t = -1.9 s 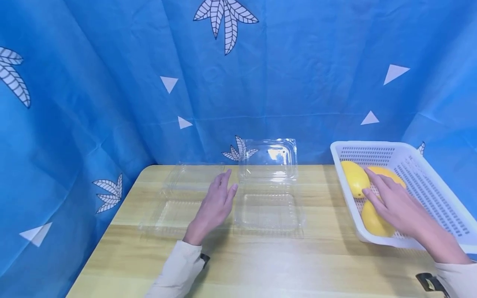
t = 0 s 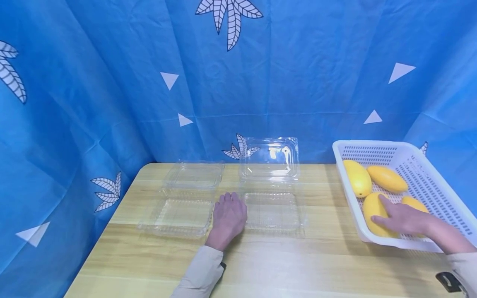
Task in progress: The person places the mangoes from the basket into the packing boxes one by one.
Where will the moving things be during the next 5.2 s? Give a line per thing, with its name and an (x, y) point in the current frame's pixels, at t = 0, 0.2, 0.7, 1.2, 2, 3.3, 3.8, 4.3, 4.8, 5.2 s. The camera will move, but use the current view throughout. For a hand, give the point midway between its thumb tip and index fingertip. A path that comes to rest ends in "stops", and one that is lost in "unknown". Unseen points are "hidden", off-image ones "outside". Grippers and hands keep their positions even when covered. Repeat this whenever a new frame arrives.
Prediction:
large yellow mango: (379, 216) (379, 216) (379, 215) (379, 215) (389, 208) (316, 188) (291, 204) (280, 213) (272, 218) (271, 219)
right hand: (376, 206) (376, 205) (375, 204) (374, 203) (385, 193) (313, 189) (291, 204) (280, 214) (274, 218) (272, 219)

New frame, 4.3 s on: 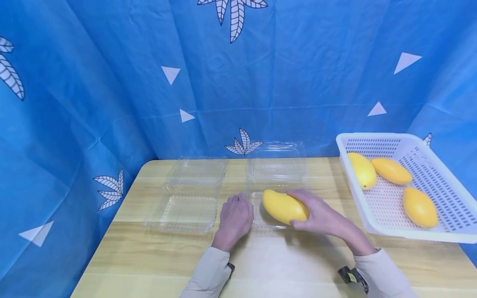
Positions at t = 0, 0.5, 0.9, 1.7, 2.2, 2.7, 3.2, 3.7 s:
large yellow mango: (285, 208) (278, 212) stops
right hand: (286, 208) (280, 213) (278, 214) (278, 207) (294, 205) (318, 181) (344, 156) (367, 151)

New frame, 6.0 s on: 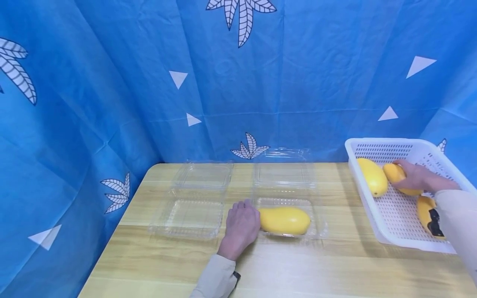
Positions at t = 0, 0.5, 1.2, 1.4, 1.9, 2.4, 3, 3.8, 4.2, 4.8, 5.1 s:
small orange-yellow mango: hidden (405, 172) (400, 172) (397, 171) (377, 172) (357, 173) (335, 180) (305, 194) (294, 198) (287, 198) (282, 198)

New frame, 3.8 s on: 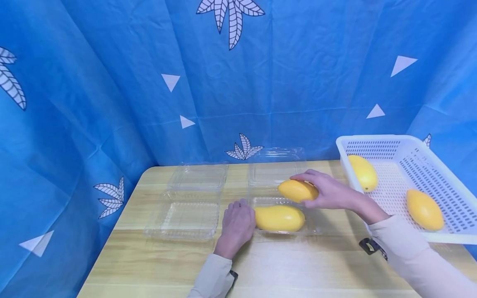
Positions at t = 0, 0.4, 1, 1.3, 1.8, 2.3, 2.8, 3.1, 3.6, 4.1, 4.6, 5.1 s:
small orange-yellow mango: (298, 191) (288, 196) (280, 196) (276, 196) (274, 198) stops
right hand: (294, 192) (285, 195) (277, 193) (273, 193) (271, 194) (272, 196) (276, 194) (283, 184) (302, 166) (307, 166) stops

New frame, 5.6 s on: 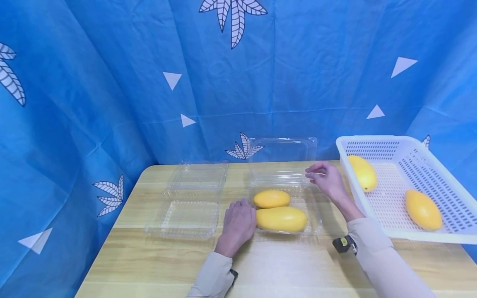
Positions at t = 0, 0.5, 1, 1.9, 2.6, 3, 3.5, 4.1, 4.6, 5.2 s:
clear plastic clamshell box: (282, 197) (283, 201) (284, 206) stops
left hand: (246, 210) (247, 210) (246, 210) (248, 209) (244, 209) (246, 215) (246, 215) (245, 221) (245, 226) (246, 226)
right hand: (309, 172) (312, 179) (315, 186) (317, 195) (315, 197) (317, 200) (321, 201) (279, 232) (258, 245) (254, 239)

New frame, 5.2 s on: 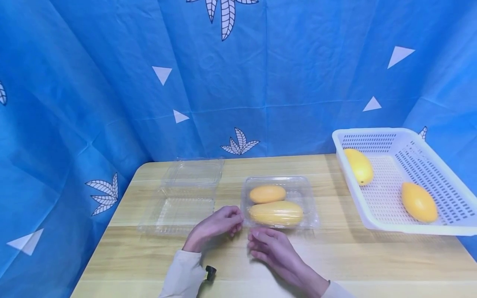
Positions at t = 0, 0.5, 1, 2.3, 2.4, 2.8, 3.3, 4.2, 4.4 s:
clear plastic clamshell box: (279, 204) (278, 203) (277, 202) (276, 198) (275, 198) (276, 198) stops
left hand: (240, 222) (241, 222) (241, 222) (242, 224) (242, 224) (241, 222) (238, 214) stops
right hand: (248, 235) (241, 227) (241, 222) (243, 224) (243, 224) (243, 222) (246, 222) (293, 221) (300, 216)

